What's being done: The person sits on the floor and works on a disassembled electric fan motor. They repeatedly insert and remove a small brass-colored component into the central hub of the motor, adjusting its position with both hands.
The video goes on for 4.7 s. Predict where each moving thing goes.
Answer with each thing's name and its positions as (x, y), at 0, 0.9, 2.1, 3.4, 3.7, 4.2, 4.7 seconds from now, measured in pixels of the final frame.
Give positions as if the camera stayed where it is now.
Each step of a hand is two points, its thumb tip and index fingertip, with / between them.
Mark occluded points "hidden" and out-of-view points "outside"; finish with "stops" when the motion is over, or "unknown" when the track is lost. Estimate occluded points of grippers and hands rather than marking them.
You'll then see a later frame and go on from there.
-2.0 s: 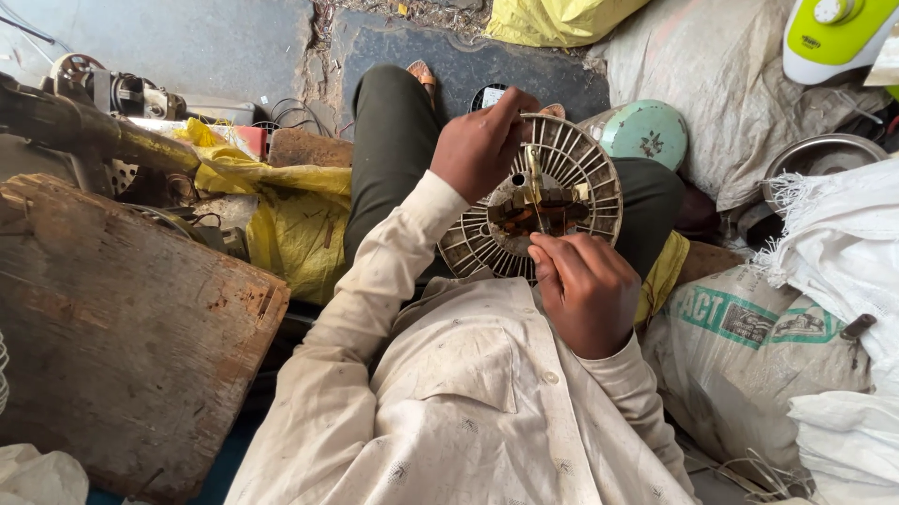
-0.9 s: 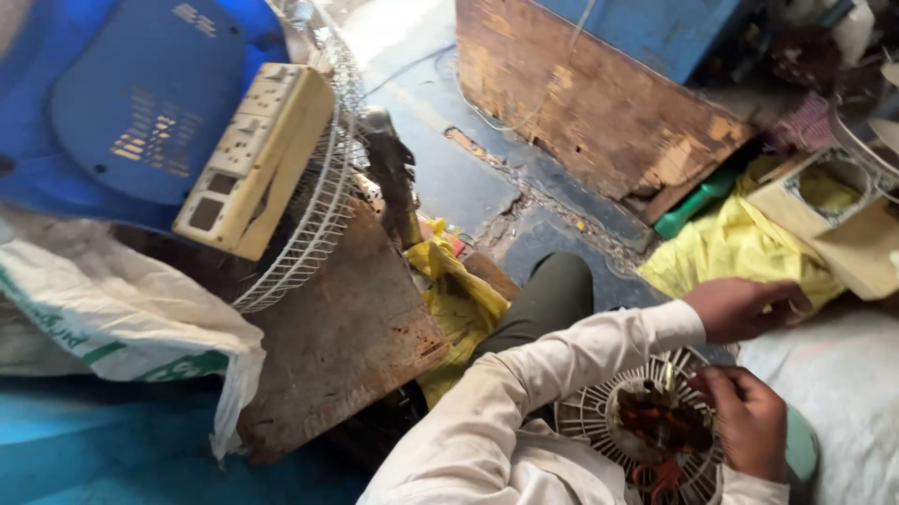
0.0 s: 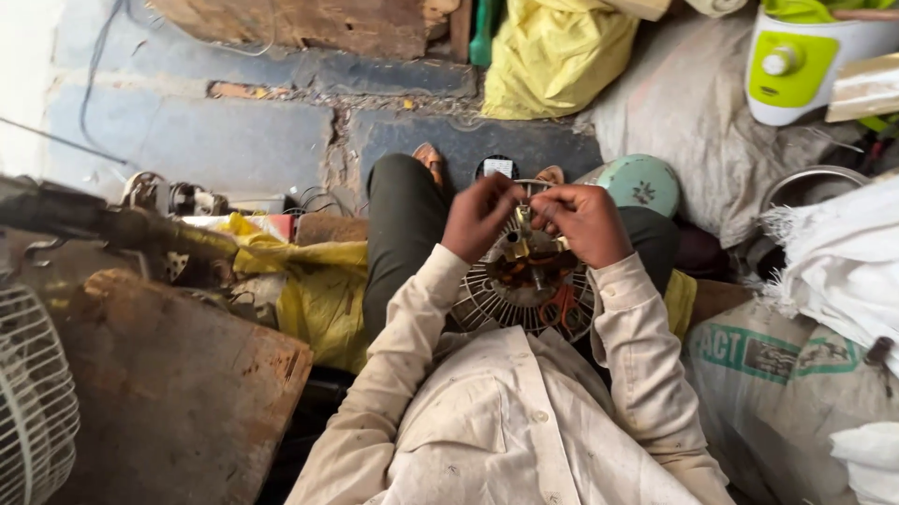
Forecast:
left hand: (518, 193)/(514, 188) (528, 240)/(526, 241) (501, 202)/(488, 205) (515, 104)/(497, 112) (512, 128)/(497, 138) (466, 181)/(460, 177) (467, 170)/(466, 169)
right hand: (537, 204)/(531, 205) (568, 252)/(564, 240) (524, 291)/(528, 282) (536, 289)/(540, 264) (572, 252)/(575, 235) (603, 224)/(618, 205) (587, 207)/(602, 200)

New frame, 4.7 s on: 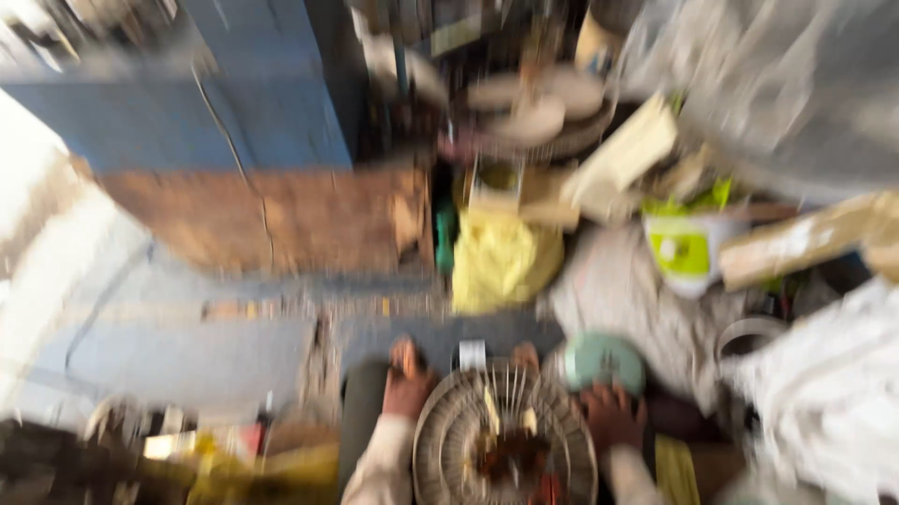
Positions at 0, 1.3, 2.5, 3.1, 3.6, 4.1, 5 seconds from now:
round fan grille work stand: (506, 449) (506, 449) (506, 449) outside (499, 478) (509, 473) (492, 409)
left hand: (440, 374)/(439, 373) (441, 375)/(440, 376) (448, 379)/(441, 388) (462, 391)/(460, 391) (471, 387)/(471, 389) (467, 394)/(468, 394) (459, 374)/(460, 373)
right hand: (566, 399)/(579, 389) (572, 390)/(584, 395) (577, 396)/(592, 405) (576, 394)/(562, 389) (574, 403)/(560, 391) (574, 422)/(564, 410) (559, 415)/(554, 403)

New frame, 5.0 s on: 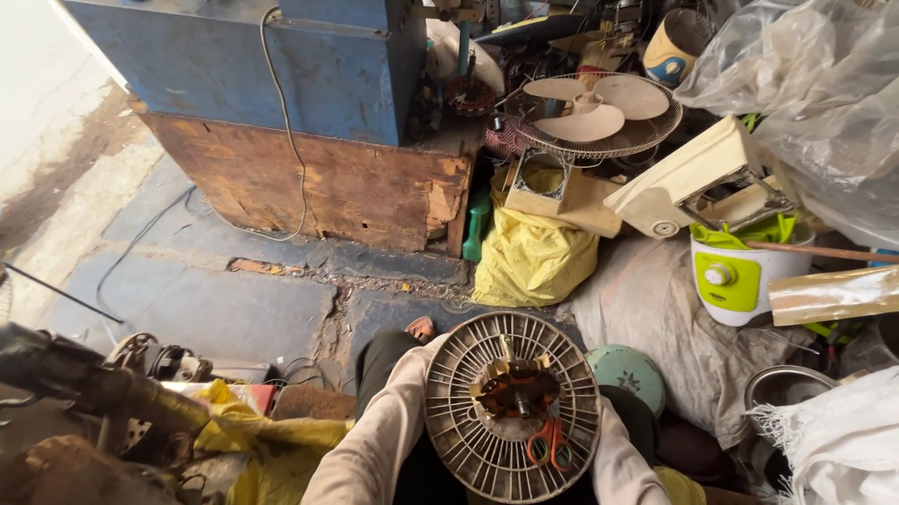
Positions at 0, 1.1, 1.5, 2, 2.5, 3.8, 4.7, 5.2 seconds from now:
round fan grille work stand: (513, 407) (496, 393) (492, 465) (476, 492) (475, 504) outside (494, 503) (494, 503)
left hand: (474, 366)/(475, 365) (485, 330)/(488, 328) (480, 387)/(485, 384) (465, 409)/(470, 401) (466, 413)/(469, 399) (492, 401)/(481, 365) (380, 477)/(357, 433) (386, 459)/(359, 416)
right hand: (569, 425)/(565, 412) (560, 419)/(566, 418) (567, 433)/(572, 438) (526, 391)/(535, 400) (514, 388)/(520, 395) (522, 410)/(522, 407) (587, 426)/(601, 413) (597, 398)/(625, 398)

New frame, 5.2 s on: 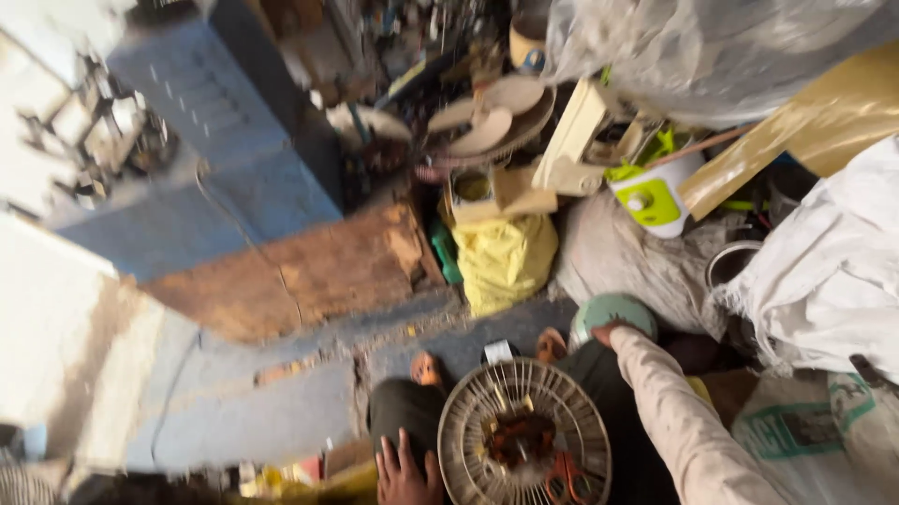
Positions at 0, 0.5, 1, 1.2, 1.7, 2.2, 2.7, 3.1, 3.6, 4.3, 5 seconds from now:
right hand: (578, 325)/(605, 317) (561, 323)/(585, 321) (547, 317)/(571, 318) (547, 310)/(580, 313) (552, 323)/(572, 320) (571, 315)/(592, 318) (585, 300)/(589, 298) (583, 302)/(587, 301) (583, 303)/(590, 306) (574, 306)/(583, 314) (565, 318)/(577, 324)

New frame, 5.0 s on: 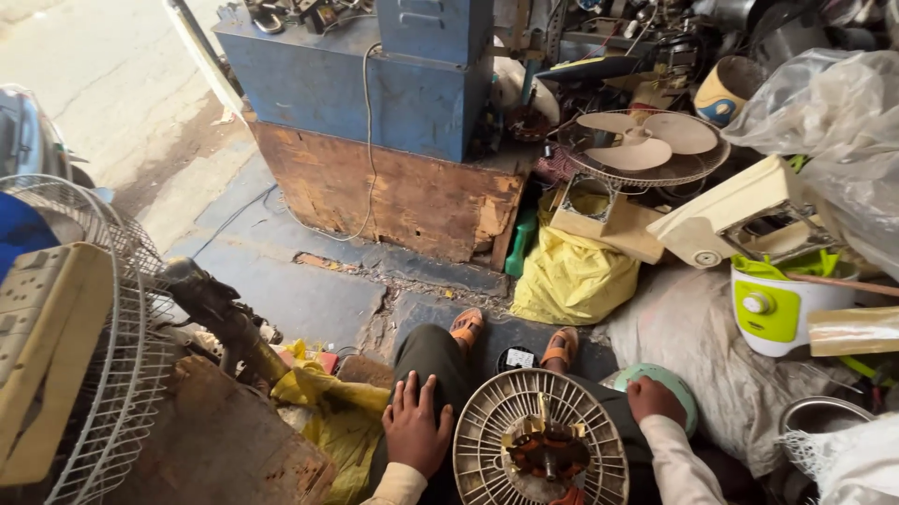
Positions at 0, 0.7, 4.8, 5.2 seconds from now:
left hand: (447, 408)/(430, 374) (447, 412)/(430, 379) (452, 424)/(433, 389) (450, 424)/(434, 399)
right hand: (626, 375)/(632, 386) (606, 451)/(608, 426) outside outside

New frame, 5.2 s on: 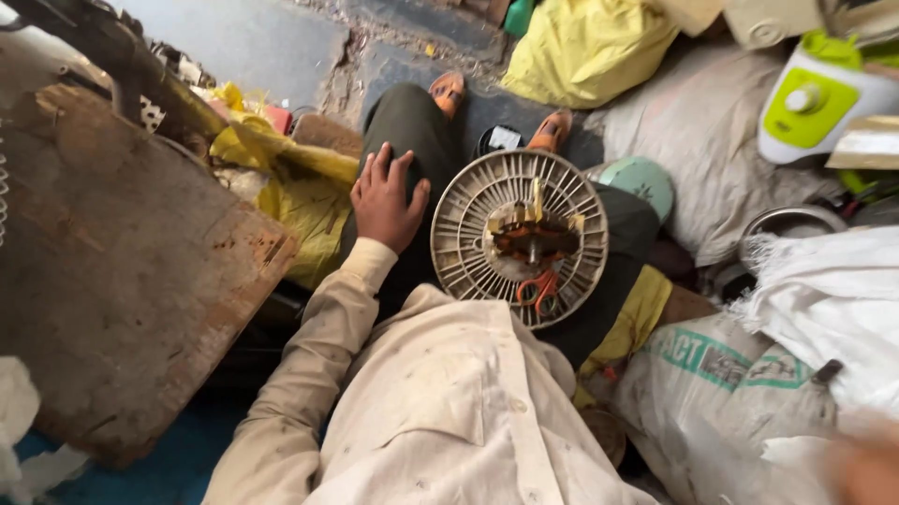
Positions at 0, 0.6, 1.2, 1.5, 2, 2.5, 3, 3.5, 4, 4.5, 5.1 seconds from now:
fan motor stator with copper windings and shaft: (535, 234) (523, 240) (522, 241) (525, 239) (525, 241) (528, 235) (528, 237) (529, 234) (534, 218) (531, 210) (528, 212)
left hand: (425, 183)/(408, 155) (533, 191)/(517, 205) (538, 210)/(532, 210) (544, 213)/(537, 208) (538, 215)/(545, 219) (579, 186)/(559, 214) (606, 155)/(601, 174) (591, 105)/(583, 134) (577, 110)/(565, 125) (568, 82)/(564, 106) (566, 75)/(568, 90)
right hand: (851, 375)/(850, 324) (562, 176)/(533, 199) (631, 169)/(619, 176) (648, 223)/(634, 229) (621, 236)/(608, 241) (611, 229)/(599, 231) (609, 218)/(593, 215) (593, 219)/(580, 215) (585, 220)/(576, 214) (537, 216)/(541, 198) (532, 229)/(530, 210)

